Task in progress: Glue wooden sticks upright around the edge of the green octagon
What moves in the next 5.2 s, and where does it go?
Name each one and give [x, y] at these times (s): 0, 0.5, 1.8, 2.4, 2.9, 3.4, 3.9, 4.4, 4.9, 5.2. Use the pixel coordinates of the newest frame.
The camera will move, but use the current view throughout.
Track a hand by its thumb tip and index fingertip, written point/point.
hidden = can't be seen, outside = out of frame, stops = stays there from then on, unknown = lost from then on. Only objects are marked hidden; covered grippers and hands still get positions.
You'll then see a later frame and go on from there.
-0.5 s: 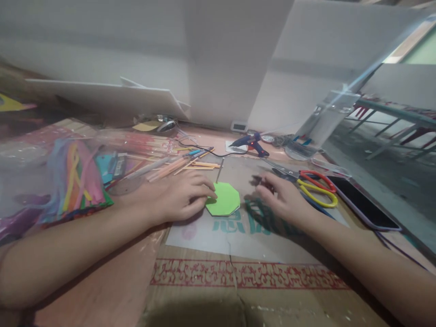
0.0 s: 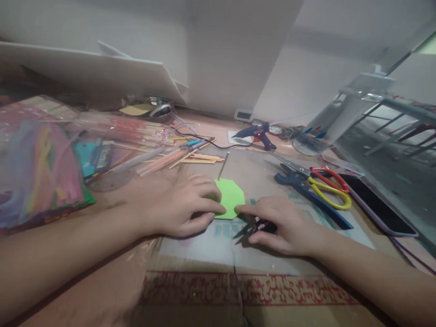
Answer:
pink thread snips: [253, 228] [250, 224] [241, 237] [240, 236] [238, 232] [238, 234] [245, 228] [272, 203] [262, 218] [261, 228]
left hand: [213, 215]/[226, 217] [215, 218]/[228, 218] [216, 219]/[226, 218] [218, 217]/[219, 220] [219, 212]/[209, 216] [219, 214]/[215, 218] [219, 211]/[209, 215] [215, 202]/[221, 204] [219, 213]/[219, 213] [223, 220]/[229, 216]
right hand: [249, 242]/[236, 210] [245, 238]/[235, 207] [248, 235]/[238, 229] [247, 232]/[232, 224] [249, 230]/[236, 224] [245, 232]/[238, 232] [255, 223]/[246, 225] [255, 198]/[251, 204] [247, 209]/[236, 206] [243, 220]/[232, 215]

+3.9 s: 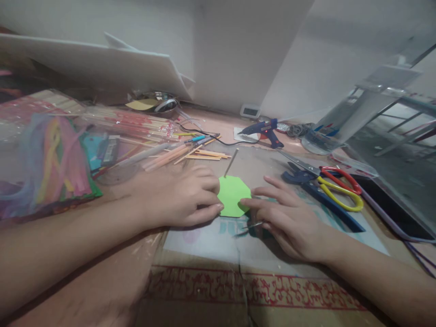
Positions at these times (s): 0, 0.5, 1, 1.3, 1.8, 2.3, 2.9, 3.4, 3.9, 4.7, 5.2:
pink thread snips: [253, 226] [282, 200] [271, 216] [270, 226] [264, 225] [264, 227] [261, 230] [264, 234] [265, 240] [279, 172] [274, 167]
left hand: [225, 208]/[214, 212] [221, 199]/[227, 200] [224, 210]/[224, 210] [229, 217]/[234, 213] [229, 208]/[228, 209] [227, 209]/[230, 206] [229, 216]/[227, 205] [227, 212]/[225, 205] [230, 218]/[227, 214] [214, 174]/[212, 174] [210, 181]/[213, 175]
right hand: [262, 222]/[253, 223] [262, 195]/[257, 202] [254, 206]/[241, 203] [249, 217]/[237, 212] [248, 209]/[237, 205] [249, 209]/[237, 201] [247, 212]/[236, 208] [249, 210]/[241, 209] [245, 222]/[233, 214] [264, 179]/[264, 167] [225, 165]/[224, 157]

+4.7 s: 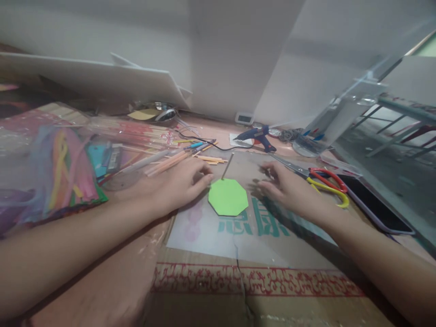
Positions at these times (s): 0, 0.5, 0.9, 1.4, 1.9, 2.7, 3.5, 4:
pink thread snips: [268, 174] [262, 170] [258, 167] [253, 163] stops
short wooden stick: [228, 166] [227, 166] [224, 167] [225, 168] [225, 168] [225, 168] [224, 168] [239, 203]
left hand: [211, 177]/[210, 178] [208, 184]/[211, 179] [211, 187]/[212, 181] [198, 155]/[199, 160] unknown
right hand: [258, 182]/[258, 170] [222, 169]/[220, 162] [222, 169]/[220, 169] [262, 157]/[257, 155] [245, 167]/[240, 167] [235, 184]/[233, 191] [235, 184]/[234, 190] [233, 189]/[230, 182]

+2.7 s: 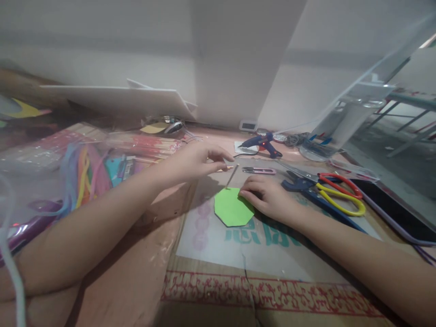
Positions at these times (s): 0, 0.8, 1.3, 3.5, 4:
blue hot glue gun: [262, 142] [262, 142] [262, 142] hidden [258, 169]
short wooden stick: [232, 176] [228, 177] [246, 214] stops
left hand: [227, 165]/[233, 166] [230, 170]/[228, 172] [218, 193]/[221, 184] [215, 211]/[226, 207] [221, 209]/[227, 208]
right hand: [240, 192]/[239, 198] [240, 192]/[240, 198] [239, 197]/[235, 190] unknown

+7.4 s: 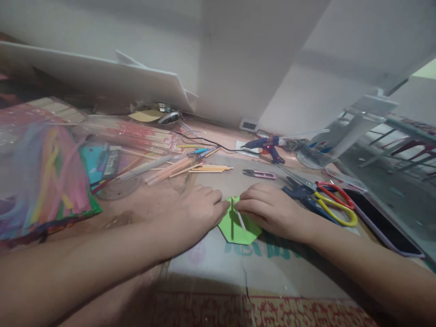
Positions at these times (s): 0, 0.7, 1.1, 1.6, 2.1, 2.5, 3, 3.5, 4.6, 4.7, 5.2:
green paper octagon: [239, 221] [238, 220] [239, 219] [240, 220] [239, 220] [239, 221] [239, 220] [239, 220] [237, 213] [238, 209] [231, 205]
short wooden stick: [239, 216] [235, 215] [235, 186] [238, 183] [239, 184] [238, 184] [237, 182] [239, 183] [232, 179] [225, 180] [216, 178]
left hand: [223, 210]/[218, 213] [223, 213]/[219, 212] [223, 209]/[219, 206] [223, 209]/[217, 209] [223, 211]/[218, 210] [224, 211]/[221, 207] [223, 209]/[214, 211] [222, 192]/[221, 188] [215, 208]/[220, 208] [218, 212]/[218, 211] [215, 215]/[229, 177]
right hand: [243, 211]/[234, 210] [242, 231]/[231, 228] [236, 181]/[236, 191] [239, 184]/[233, 180] [245, 206]/[236, 200] [244, 189]/[240, 177] [233, 187]/[235, 193] [251, 205]/[247, 203] [254, 228]/[242, 219] [257, 213]/[243, 210] [245, 230]/[235, 210]

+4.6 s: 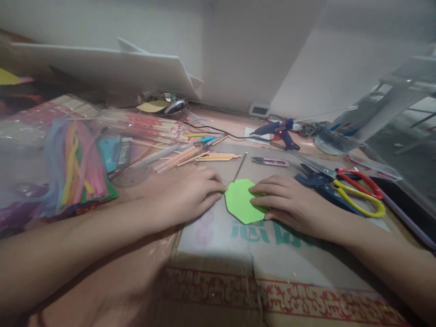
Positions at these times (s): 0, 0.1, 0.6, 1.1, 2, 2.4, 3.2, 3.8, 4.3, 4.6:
blue hot glue gun: [279, 130] [279, 130] [279, 130] [279, 130] [279, 130] [279, 130] [279, 130] [280, 129] [297, 159] [316, 192]
green paper octagon: [245, 201] [246, 196] [238, 193] [238, 195] [244, 179] stops
short wooden stick: [240, 167] [233, 168] [223, 166] [222, 170] [232, 174] [232, 173] [232, 175] [233, 174] [234, 172] [235, 175]
left hand: [222, 196]/[228, 196] [225, 199]/[226, 199] [223, 202]/[237, 164] [221, 211]/[237, 165] [230, 204]/[234, 180] [236, 197]/[237, 177] [239, 190]/[240, 175] [235, 191]/[241, 175] [237, 188]/[240, 176] [224, 187]/[241, 179]
right hand: [263, 216]/[250, 206] [267, 201]/[251, 198] [253, 217]/[243, 198] [244, 216]/[238, 186] [248, 201]/[242, 189] [246, 196]/[245, 191] [252, 187]/[250, 189] [275, 139]/[277, 134] unknown

